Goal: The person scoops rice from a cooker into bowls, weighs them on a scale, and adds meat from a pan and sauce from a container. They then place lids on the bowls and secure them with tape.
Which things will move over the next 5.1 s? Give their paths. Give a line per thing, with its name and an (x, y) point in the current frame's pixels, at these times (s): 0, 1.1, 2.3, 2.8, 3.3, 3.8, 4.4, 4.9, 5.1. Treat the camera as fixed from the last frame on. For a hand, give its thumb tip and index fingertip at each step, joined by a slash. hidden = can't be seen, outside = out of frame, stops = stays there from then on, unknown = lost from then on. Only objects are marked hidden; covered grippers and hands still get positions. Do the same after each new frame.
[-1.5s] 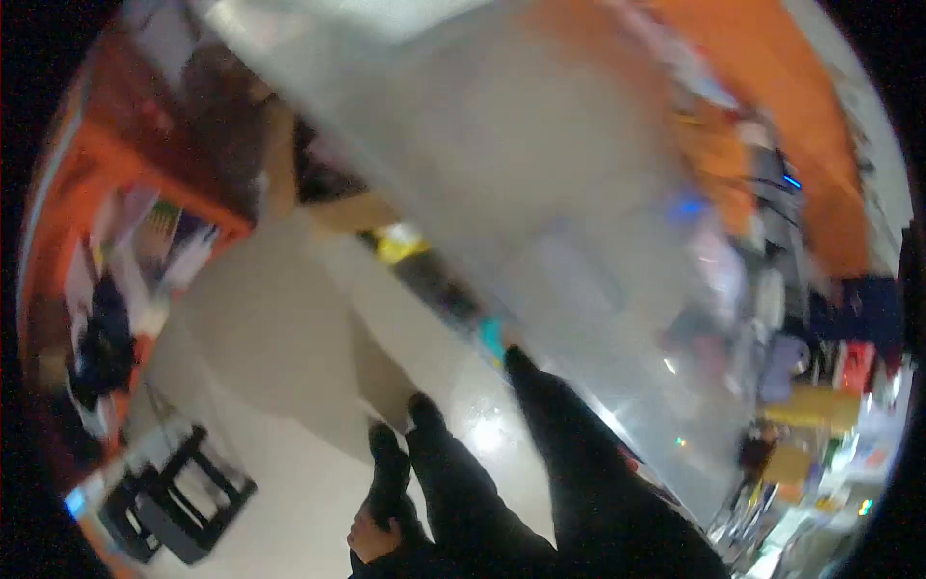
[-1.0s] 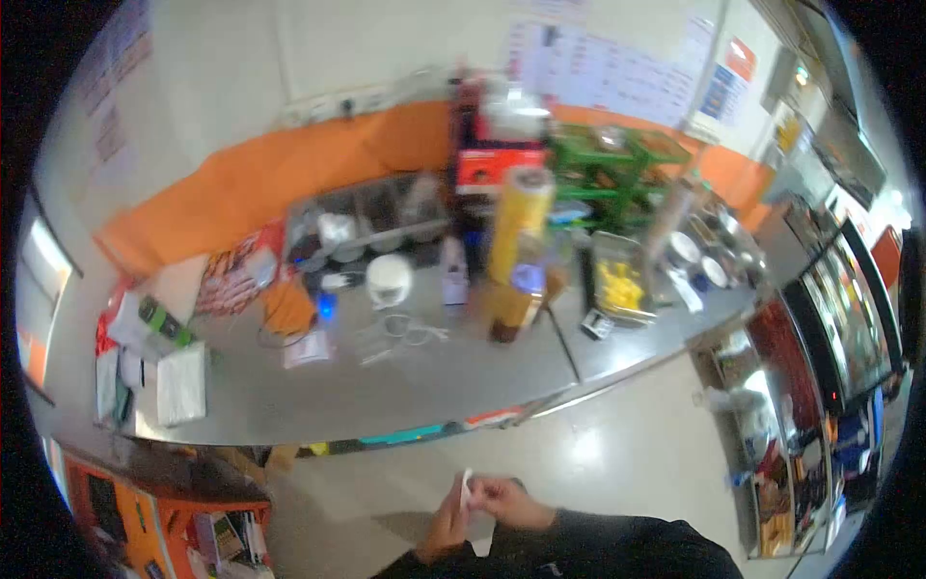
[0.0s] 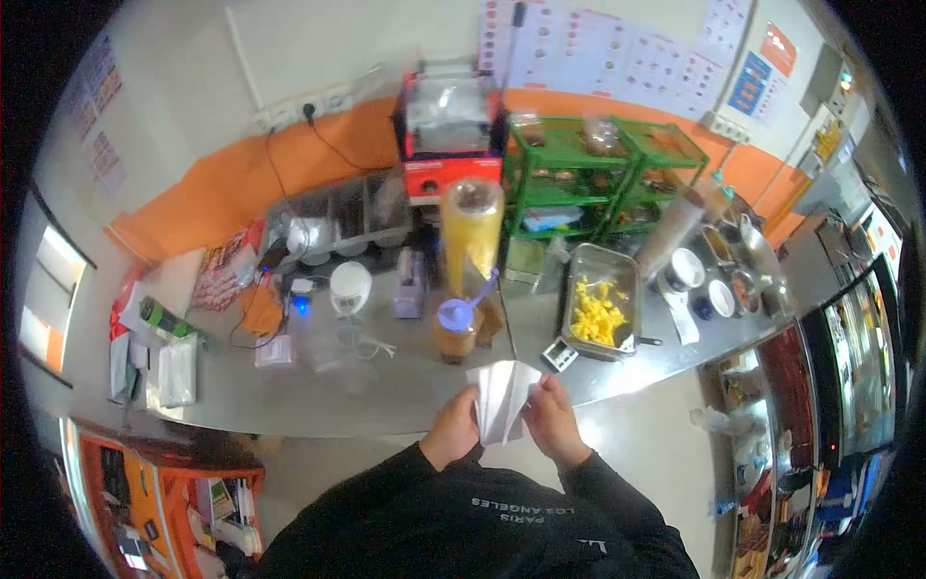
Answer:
white paper tissue: (518, 395) (643, 391) (778, 332) (786, 294) (779, 281) (774, 277) (771, 244) (743, 244) (745, 244)
white paper tissue: (489, 400) (400, 335) hidden hidden hidden hidden hidden hidden hidden
left hand: (485, 396)/(501, 392) (427, 382)/(413, 374) (732, 265)/(733, 265) (725, 272)/(718, 275) (732, 267)/(727, 269) (735, 269)/(731, 261) (730, 263)/(728, 266) (733, 258)/(733, 259) (737, 253)/(740, 255)
right hand: (530, 388)/(529, 386) (639, 386)/(637, 388) (787, 331)/(793, 339) (792, 288)/(792, 288) (786, 274)/(780, 274) (782, 275)/(776, 271) (778, 253)/(771, 247) (746, 254)/(743, 242) (747, 251)/(746, 242)

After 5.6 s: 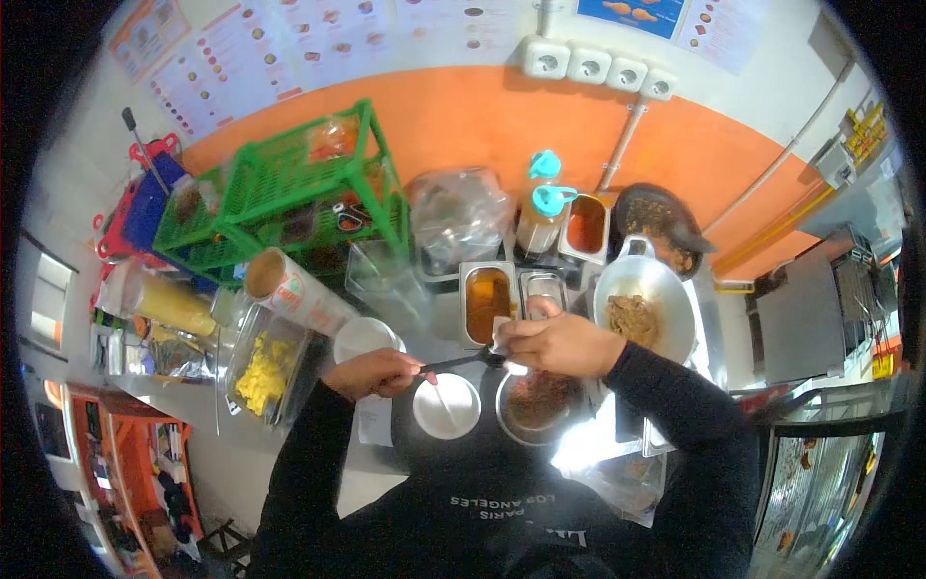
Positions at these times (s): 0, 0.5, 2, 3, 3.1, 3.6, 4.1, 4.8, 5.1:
black long-handled spoon: (460, 362) (465, 354) (490, 334) (494, 345) (497, 349) (468, 343) (345, 416) (232, 511) (207, 492)
white paper tissue: (502, 339) (499, 324) (523, 302) (517, 306) (518, 308) (527, 342) (444, 326) (324, 385) (197, 461)
left hand: (418, 369)/(433, 379) (438, 366)/(450, 368) (467, 379)/(475, 364) (469, 388)/(481, 373) (476, 394)/(485, 376) (447, 399)/(441, 377) (358, 468)/(354, 458) (248, 542)/(244, 534) (218, 521)/(216, 513)
right hand: (533, 358)/(516, 353) (519, 347)/(505, 326) (513, 301)/(517, 308) (531, 325)/(524, 311) (530, 328)/(522, 315) (535, 346)/(521, 334) (454, 322)/(459, 317) (324, 401)/(322, 395) (204, 462)/(195, 458)

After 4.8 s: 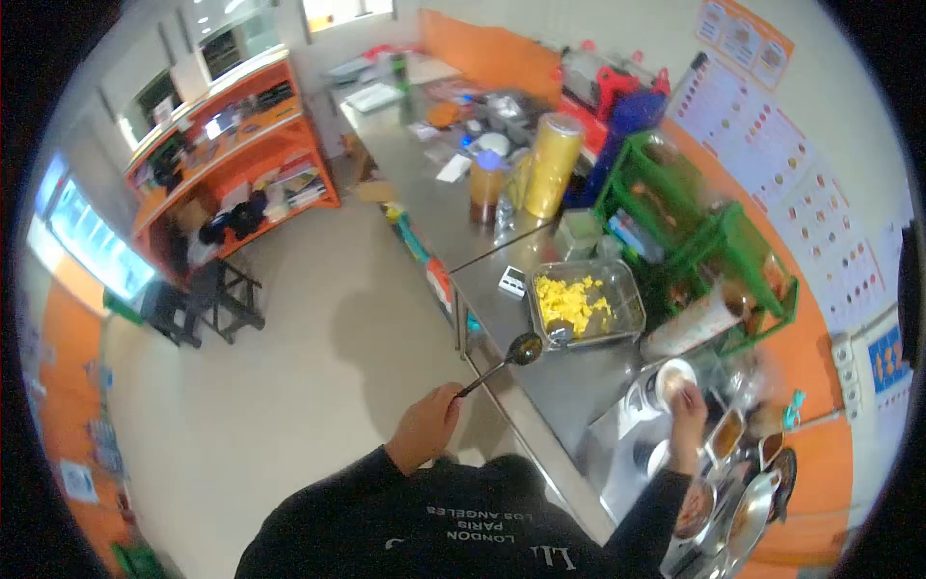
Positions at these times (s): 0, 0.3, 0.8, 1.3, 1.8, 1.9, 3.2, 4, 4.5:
black long-handled spoon: (498, 368) (467, 315) (407, 206) (381, 150) (390, 141) (393, 140) (411, 140) (410, 128) (408, 132)
white paper tissue: (674, 384) (510, 293) (437, 219) (447, 200) hidden hidden hidden (446, 201) (446, 201)
white paper tissue: (454, 168) (454, 168) (454, 168) (454, 168) (461, 160) (461, 165) (434, 131) (436, 143) hidden
left hand: (460, 403)/(461, 392) (430, 343)/(432, 334) (383, 229)/(386, 229) (358, 163)/(362, 165) (367, 148)/(369, 149) (369, 147)/(372, 148) (383, 144)/(389, 144) (383, 141)/(378, 142) (376, 136)/(372, 146)
right hand: (676, 394)/(675, 389) (526, 304)/(520, 289) (450, 211)/(441, 204) (447, 190)/(457, 187) (454, 165)/(465, 168) (460, 164)/(466, 170) (444, 123)/(436, 126) (452, 131)/(447, 142) (447, 153)/(459, 145)

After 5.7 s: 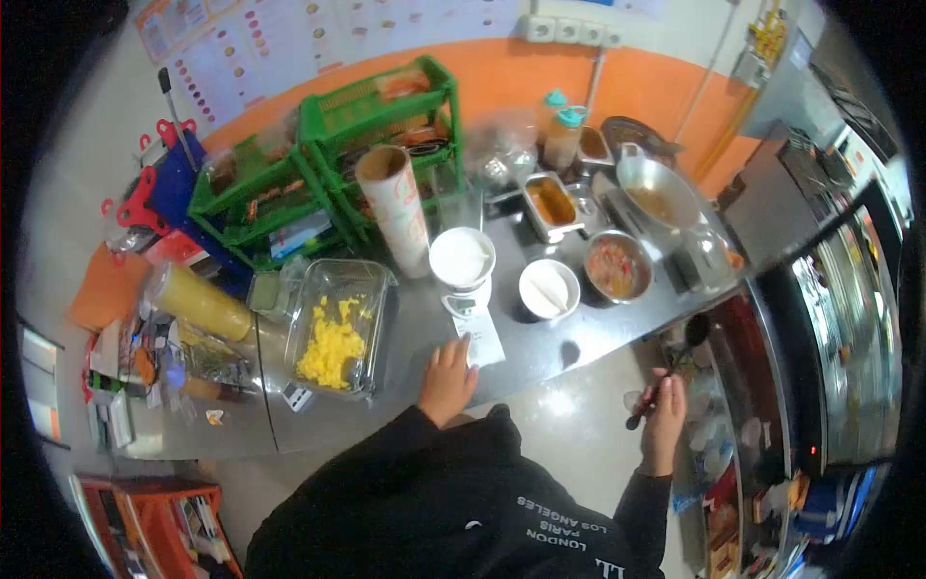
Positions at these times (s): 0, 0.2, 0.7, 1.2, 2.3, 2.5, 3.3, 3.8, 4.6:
black long-handled spoon: (676, 362) (709, 289) (688, 196) (657, 200) (658, 185) (591, 205) (480, 255) (618, 198) (655, 196)
left hand: (476, 374)/(466, 343) (485, 339)/(472, 307) (488, 340)/(470, 314) (488, 340)/(465, 320) (454, 371)/(426, 361) (452, 391)/(422, 380) (422, 463)/(394, 454) (433, 410)/(414, 391) (528, 410)/(505, 403)
right hand: (668, 380)/(655, 374) (708, 308)/(696, 304) (703, 210)/(702, 207) (673, 206)/(674, 208) (685, 194)/(679, 196) (633, 201)/(626, 202) (526, 256)/(509, 248) (652, 222)/(642, 212) (680, 196)/(669, 194)

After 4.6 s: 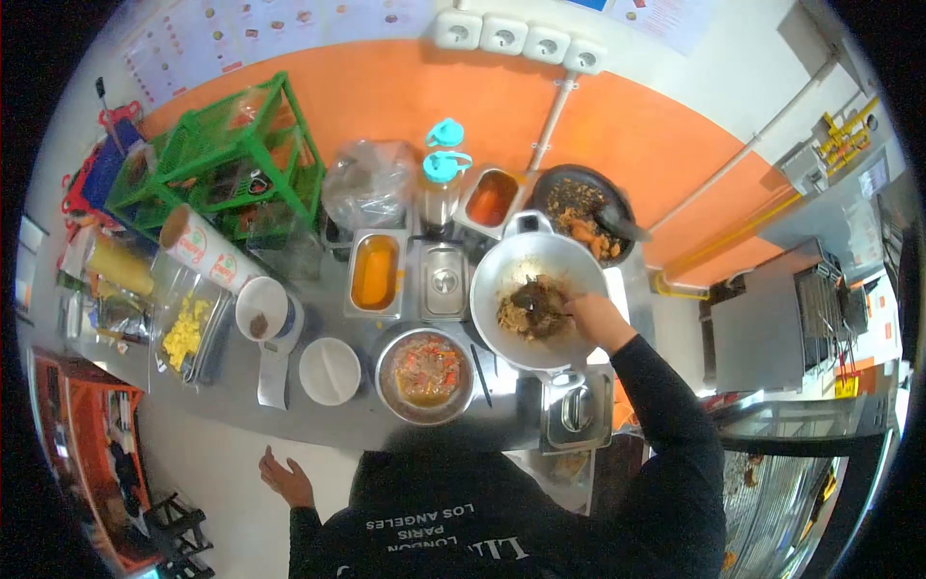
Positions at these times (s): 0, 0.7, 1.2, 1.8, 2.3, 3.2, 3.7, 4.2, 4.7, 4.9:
black long-handled spoon: (541, 304) (542, 307) (573, 288) (567, 291) (544, 307) (569, 287) (557, 320) (550, 342) (548, 334) (550, 327)
left hand: (286, 461)/(266, 447) (305, 491)/(288, 482) (435, 470)/(431, 465) (576, 476)/(566, 477) (509, 375)/(511, 377) (538, 381)/(542, 386) (508, 360)/(512, 362) (519, 355)/(521, 354) (525, 358)/(527, 357) (525, 359)/(528, 359)
right hand: (580, 316)/(565, 308) (584, 314)/(573, 306) (608, 304)/(597, 298) (599, 312)/(593, 304) (586, 311)/(571, 299) (605, 300)/(596, 295) (590, 338)/(581, 333) (582, 363)/(571, 353) (581, 347)/(572, 342) (581, 343)/(572, 338)

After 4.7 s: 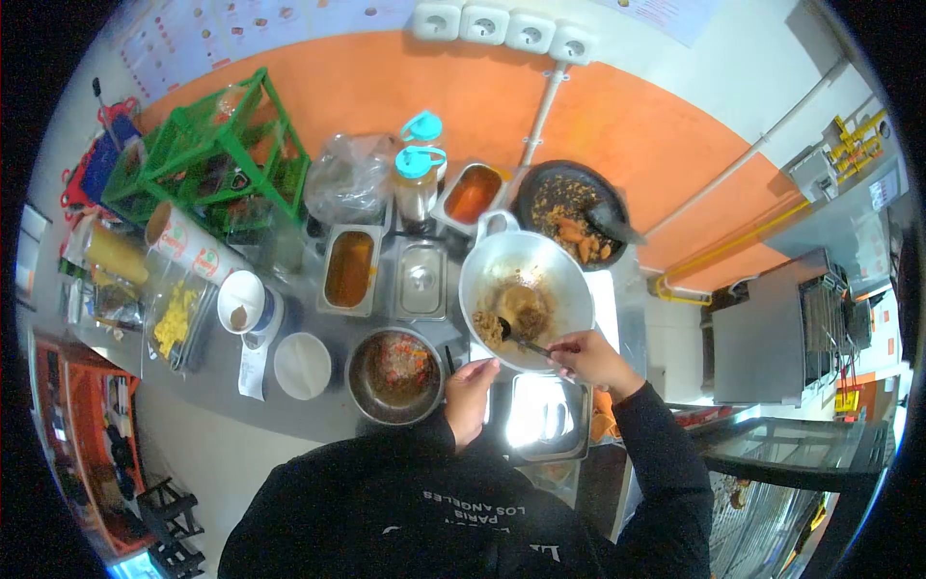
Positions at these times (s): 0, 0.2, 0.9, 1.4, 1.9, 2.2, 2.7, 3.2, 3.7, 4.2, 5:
black long-handled spoon: (521, 340) (524, 332) (556, 311) (543, 304) (526, 326) (381, 311) (239, 316) (215, 321) (209, 325) (246, 316) (540, 335)
left hand: (494, 363)/(498, 363) (495, 365)/(499, 365) (473, 417)/(476, 427) (245, 443)/(254, 465) (228, 484)/(232, 492) (227, 474)/(233, 483) (232, 496)/(244, 507) (237, 500)/(242, 510) (238, 499)/(247, 511) (249, 487)/(253, 498) (392, 419)/(401, 421)
right hand: (555, 355)/(547, 350) (556, 351)/(547, 344) (585, 341)/(578, 331) (569, 353)/(566, 338) (542, 370)/(539, 360) (404, 361)/(404, 348) (257, 331)/(257, 325) (236, 345)/(230, 330) (231, 356)/(224, 338) (268, 356)/(267, 344) (573, 355)/(569, 346)

